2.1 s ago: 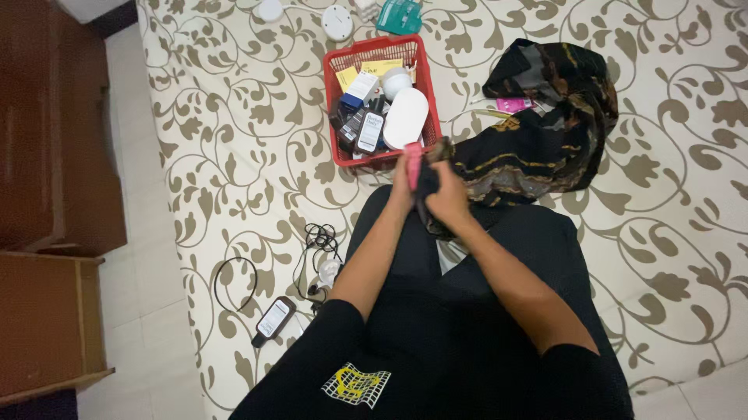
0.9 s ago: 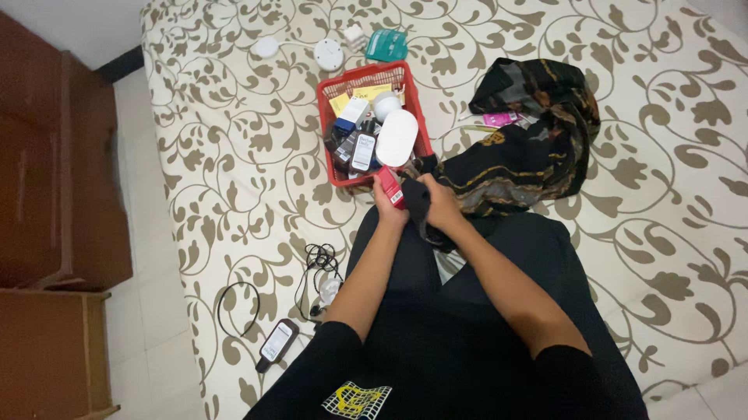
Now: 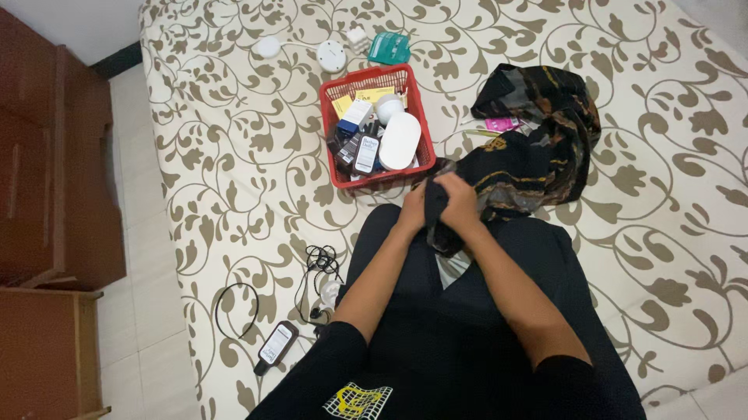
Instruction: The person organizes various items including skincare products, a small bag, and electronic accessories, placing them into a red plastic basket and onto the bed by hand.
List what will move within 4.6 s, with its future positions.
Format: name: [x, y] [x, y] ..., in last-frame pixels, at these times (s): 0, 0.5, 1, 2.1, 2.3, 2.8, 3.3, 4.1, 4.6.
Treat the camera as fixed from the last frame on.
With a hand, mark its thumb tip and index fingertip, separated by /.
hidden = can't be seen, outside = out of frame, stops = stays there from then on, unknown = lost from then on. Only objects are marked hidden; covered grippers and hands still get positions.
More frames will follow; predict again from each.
pink Glad2Glow box: hidden hidden [431, 211] [420, 203] [426, 202] [430, 208] [431, 208] [432, 188] [430, 187]
left hand: [437, 196]/[435, 178] [442, 190]/[447, 182] [432, 184]/[436, 183] [413, 171]/[429, 181] [418, 172]/[432, 185] [430, 180]/[440, 186] [440, 201]/[436, 187] [439, 187]/[436, 173] [439, 188]/[434, 175]
right hand: [431, 195]/[435, 184] [450, 182]/[454, 180] [445, 181]/[448, 172] [454, 200]/[429, 177] [442, 187]/[431, 171] [444, 182]/[442, 183] [440, 184]/[436, 177] stops

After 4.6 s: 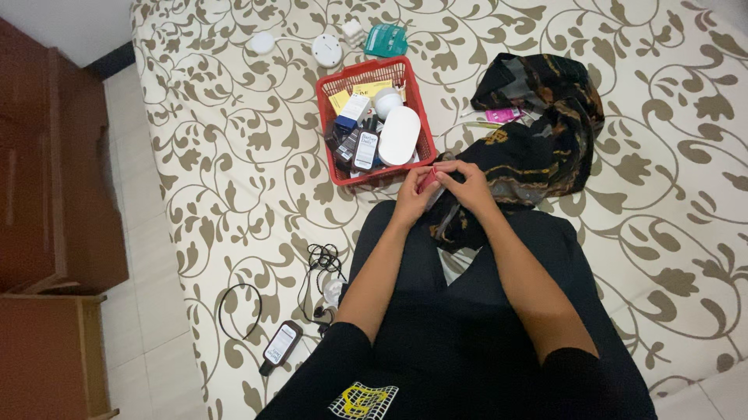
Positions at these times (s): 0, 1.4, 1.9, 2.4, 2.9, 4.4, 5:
pink Glad2Glow box: [429, 183] hidden hidden hidden [394, 175] [407, 188] [435, 204]
dark patterned cloth: [538, 152] [534, 160] [527, 164] [531, 158] [530, 161] [531, 155] [534, 155]
left hand: [437, 183]/[432, 170] [411, 170]/[418, 166] [415, 167]/[425, 165] [398, 167]/[414, 167] [389, 168]/[411, 167] [400, 166]/[412, 163] [438, 180]/[445, 166]
right hand: [439, 174]/[439, 169] [415, 201]/[414, 183] [406, 210]/[404, 193] [412, 202]/[414, 185] [405, 215]/[412, 193] [424, 194]/[422, 172] [449, 171]/[456, 152]

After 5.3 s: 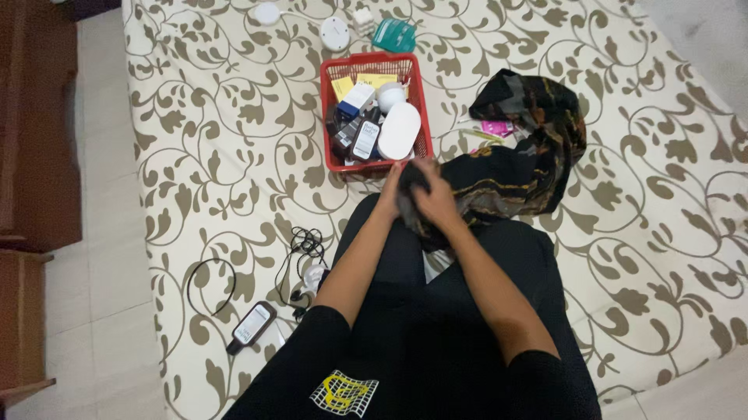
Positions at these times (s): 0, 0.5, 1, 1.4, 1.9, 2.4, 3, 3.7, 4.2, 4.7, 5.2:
pink Glad2Glow box: [412, 194] [403, 180] [405, 185] [399, 180] [390, 174] [404, 184] hidden hidden hidden [415, 170] [417, 181]
left hand: [400, 163]/[416, 161] [400, 165]/[415, 166] [399, 160]/[406, 161] [397, 165]/[415, 168] [381, 162]/[398, 160] [401, 164]/[415, 165] [401, 171]/[414, 168] [415, 173]/[423, 165] [403, 171]/[415, 166] [408, 175]/[412, 162] [409, 173]/[422, 170]
right hand: [412, 193]/[410, 162] [413, 188]/[409, 163] [418, 180]/[419, 159] [403, 205]/[402, 181] [405, 204]/[407, 179] [418, 181]/[423, 161] [405, 209]/[403, 186] [429, 181]/[436, 163] [411, 202]/[416, 178] [410, 207]/[411, 185] [415, 196]/[418, 174]

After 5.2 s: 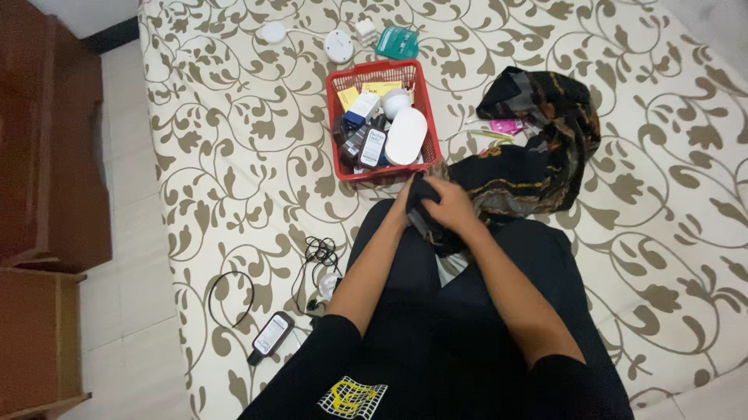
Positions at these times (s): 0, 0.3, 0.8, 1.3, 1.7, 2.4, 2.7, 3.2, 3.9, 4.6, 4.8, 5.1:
pink Glad2Glow box: [427, 182] [428, 190] [431, 182] [407, 177] [379, 164] [362, 140] [362, 140] [368, 140] [361, 143] stops
dark patterned cloth: [535, 169] [535, 169] [538, 163] [532, 163] [527, 169] [530, 164] [528, 166] [532, 166] [476, 154] [462, 167] stops
brown bottle with white label: [271, 336] [271, 336] [271, 336] [271, 336] [271, 336] [271, 336] [271, 336] [271, 336] [271, 336] [271, 336] [271, 336] [267, 318]
black wired earphones: [319, 259] [319, 259] [319, 259] [319, 259] [319, 259] [319, 259] [319, 259] [319, 259] [319, 259] [337, 258] [334, 260] [319, 262]
left hand: [421, 175]/[434, 170] [430, 175]/[439, 169] [420, 169]/[436, 169] [418, 174]/[419, 167] [389, 161]/[371, 150] [370, 149]/[346, 136] [371, 147]/[343, 137] [378, 139]/[357, 115] [341, 217]/[317, 195] [349, 269]/[336, 246] [341, 291]/[338, 261] [330, 329]/[304, 290]
right hand: [426, 197]/[428, 176] [450, 174]/[454, 161] [449, 164]/[449, 158] [433, 191]/[431, 170] [422, 196]/[422, 182] [412, 189]/[410, 180] [410, 191]/[409, 182] [413, 190]/[412, 179] [363, 174]/[355, 155] [339, 223]/[332, 212] stops

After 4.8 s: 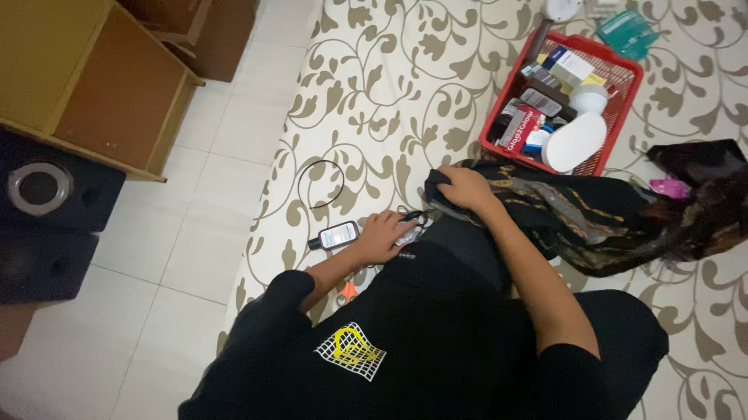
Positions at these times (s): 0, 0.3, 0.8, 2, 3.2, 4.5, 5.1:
dark patterned cloth: [608, 219] [608, 218] [609, 215] [686, 241] [681, 232] [660, 232] [666, 227]
brown bottle with white label: [337, 236] [334, 229] [369, 191] [634, 193] [557, 226] hidden hidden
black wired earphones: [413, 217] [399, 210] [401, 194] [420, 187] stops
small clear round container: [406, 234] [406, 234] [417, 210] [408, 209] stops
orange-handled scissors: [347, 292] [347, 292] [395, 233] [383, 228] stops
left hand: [399, 246]/[415, 220] [373, 271]/[371, 224] [411, 198]/[397, 171] [597, 189]/[594, 169] [551, 196]/[560, 215] [536, 191]/[547, 204] [548, 191]/[551, 201]
right hand: [440, 188]/[438, 175] [443, 185]/[441, 171] [446, 183]/[443, 164] [627, 214]/[662, 202] [603, 206]/[627, 194] [536, 218]/[548, 202] [554, 201]/[574, 206]

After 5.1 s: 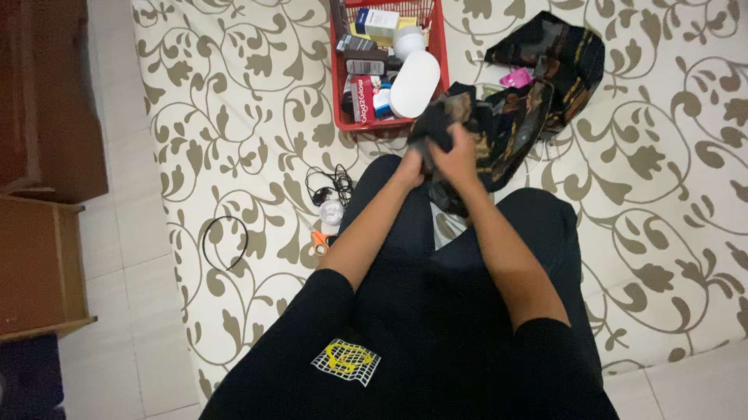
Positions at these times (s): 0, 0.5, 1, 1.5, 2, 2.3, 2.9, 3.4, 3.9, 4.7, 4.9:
left hand: [429, 129]/[437, 136] [422, 130]/[439, 135] [427, 129]/[443, 131] [443, 140]/[445, 134] [420, 127]/[432, 127] [415, 125]/[435, 128] [426, 123]/[435, 123] [438, 136]/[444, 122] [422, 124]/[434, 112] [438, 131]/[445, 122] [429, 133]/[431, 118]
right hand: [430, 138]/[447, 132] [435, 131]/[450, 112] [446, 129]/[454, 115] [449, 135]/[455, 120] [437, 140]/[446, 122] [429, 152]/[433, 130] [445, 132]/[451, 114] [450, 133]/[461, 115] [431, 163]/[433, 137] [450, 129]/[458, 111] [427, 149]/[435, 126]

